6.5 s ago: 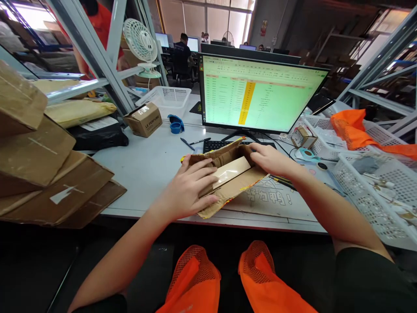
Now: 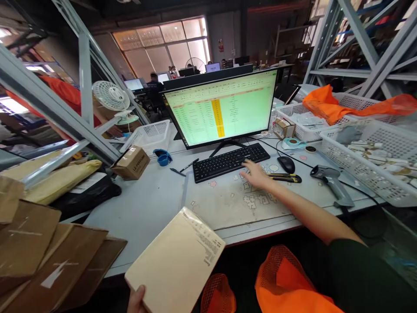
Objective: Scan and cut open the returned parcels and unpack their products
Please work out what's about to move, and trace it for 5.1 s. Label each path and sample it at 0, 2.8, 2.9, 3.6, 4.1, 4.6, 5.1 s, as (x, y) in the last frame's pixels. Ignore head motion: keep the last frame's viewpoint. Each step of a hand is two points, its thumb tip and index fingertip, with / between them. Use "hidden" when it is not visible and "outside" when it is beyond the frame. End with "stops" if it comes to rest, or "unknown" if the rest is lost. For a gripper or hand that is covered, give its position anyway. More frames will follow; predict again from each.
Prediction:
taped Sbeauty cardboard parcel: (9, 198) (205, 194) (210, 192) (182, 211) (189, 226) (212, 210) (213, 198)
grey handheld barcode scanner: (332, 183) (342, 186) (329, 197) (332, 189) (335, 183) stops
black and yellow utility knife: (285, 178) (285, 178) (285, 178) (285, 178) (285, 178) (275, 177) (282, 179)
left hand: (151, 272)/(154, 259) (188, 187)/(184, 179) (196, 186)/(191, 178) (165, 228)/(148, 210) (181, 242)/(166, 228) (179, 194)/(180, 192) (239, 220)/(230, 202)
right hand: (242, 176)/(241, 168) (324, 190)/(327, 191) (313, 202)/(312, 197) unknown

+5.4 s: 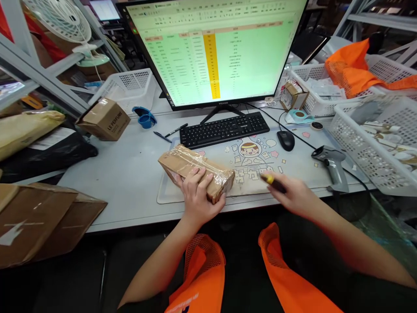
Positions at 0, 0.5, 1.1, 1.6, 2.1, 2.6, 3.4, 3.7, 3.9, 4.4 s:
taped Sbeauty cardboard parcel: (197, 171) (196, 171) (195, 173) (181, 172) (174, 185) (174, 184) (181, 176) (178, 177) (182, 180) (224, 180)
black and yellow utility knife: (275, 183) (239, 190) (234, 188) (291, 169) (261, 192) (193, 220) (161, 207) (247, 168) (214, 227) hidden
left hand: (222, 192)/(213, 177) (225, 191)/(216, 176) (225, 192)/(215, 178) (163, 194)/(167, 183) (139, 169)/(144, 166) (170, 201)/(176, 179) (209, 193)/(196, 187) (204, 199)/(188, 184) (171, 186)/(151, 165) (217, 205)/(189, 185)
right hand: (269, 186)/(263, 176) (248, 201)/(238, 183) (242, 204)/(234, 185) (289, 172)/(288, 161) (258, 194)/(250, 181) (215, 219)/(206, 200) (231, 191)/(224, 175) (263, 155)/(263, 141) (258, 179)/(252, 162) (227, 216)/(217, 198)

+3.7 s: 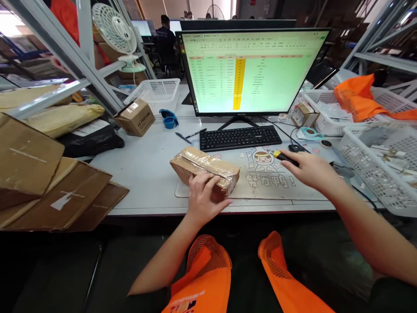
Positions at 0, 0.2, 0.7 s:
taped Sbeauty cardboard parcel: (205, 170) (207, 174) (246, 178)
black and yellow utility knife: (287, 158) (280, 176) (244, 202)
left hand: (224, 193)/(215, 177) (197, 178)/(183, 157) (236, 201)/(215, 178)
right hand: (281, 161)/(280, 150) (277, 180)/(271, 166) (250, 208)/(240, 192)

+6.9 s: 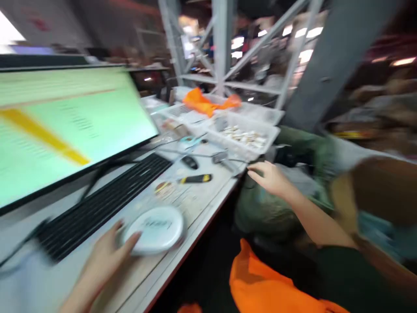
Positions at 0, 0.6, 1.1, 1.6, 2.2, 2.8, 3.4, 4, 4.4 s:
oval Sbeauty zip pouch: (154, 230) (150, 225) (150, 245) (143, 254) (97, 285) (111, 308) (133, 291) outside outside
beige adhesive bra cups: hidden (140, 229) (147, 246) (141, 258) hidden hidden hidden (159, 209) (132, 272)
left hand: (132, 235)/(121, 227) (136, 261)/(106, 249) (150, 258)/(129, 244) (145, 274)/(113, 270) outside outside outside outside (102, 279)/(109, 256)
right hand: (247, 173)/(245, 172) (181, 215)/(179, 201) (168, 225)/(168, 224) (161, 231)/(174, 228) outside/(127, 306) (155, 256)/(127, 287) (144, 276)/(133, 275) (161, 206)/(159, 193) (149, 276)/(144, 268)

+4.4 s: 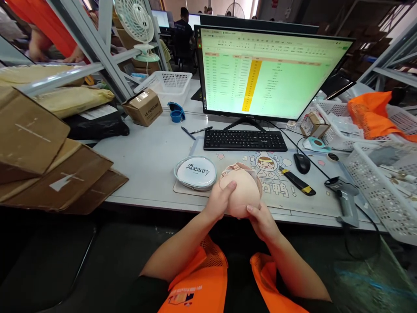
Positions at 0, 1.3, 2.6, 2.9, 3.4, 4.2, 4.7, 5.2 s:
oval Sbeauty zip pouch: (196, 172) (199, 170) (234, 202) (225, 198) (211, 183) (234, 191) (218, 207) (234, 182)
left hand: (237, 179)/(236, 170) (192, 185)/(190, 158) (218, 212)/(201, 182) (209, 190)/(215, 187) (197, 181)/(205, 180) (224, 201)/(222, 186) (209, 220)/(186, 187) (220, 197)/(219, 169)
right hand: (246, 203)/(239, 194) (255, 190)/(252, 171) (252, 206)/(249, 185) (243, 204)/(232, 199) (237, 207)/(233, 211) (236, 203)/(230, 202) (245, 206)/(248, 215) (253, 185)/(255, 194)

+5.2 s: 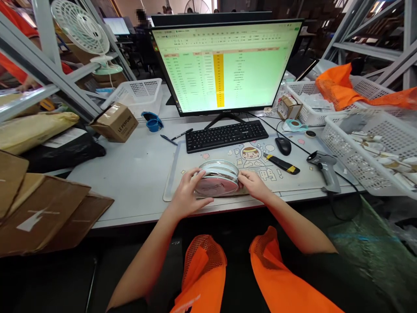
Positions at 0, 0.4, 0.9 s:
oval Sbeauty zip pouch: (218, 179) (231, 179) (237, 173)
left hand: (209, 197)/(202, 170) (227, 185)/(236, 171) (241, 180)/(244, 158)
right hand: (238, 178)/(241, 186) (245, 176)/(249, 185) (242, 165)/(241, 171)

